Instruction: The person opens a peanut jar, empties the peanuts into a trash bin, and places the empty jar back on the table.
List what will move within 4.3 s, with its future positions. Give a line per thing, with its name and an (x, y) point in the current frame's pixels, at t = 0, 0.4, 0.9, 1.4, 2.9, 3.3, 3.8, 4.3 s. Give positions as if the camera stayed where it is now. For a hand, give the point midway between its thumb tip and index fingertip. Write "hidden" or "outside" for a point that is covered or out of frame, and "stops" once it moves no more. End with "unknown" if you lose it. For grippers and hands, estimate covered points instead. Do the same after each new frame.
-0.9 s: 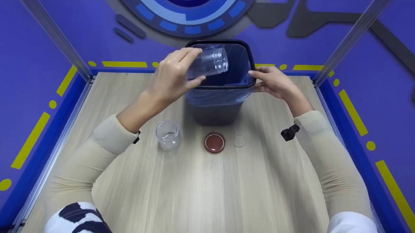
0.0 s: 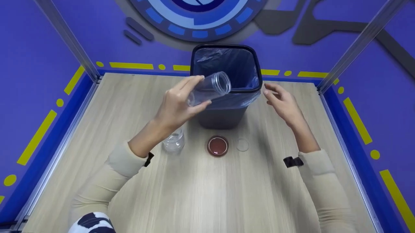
tall clear plastic jar: hidden (210, 105) (219, 130) (236, 139) (239, 128) (242, 130) (241, 130) (247, 128)
small clear round lid: (243, 145) (243, 145) (243, 145) (243, 145) (243, 145) (243, 145) (248, 148) (252, 149)

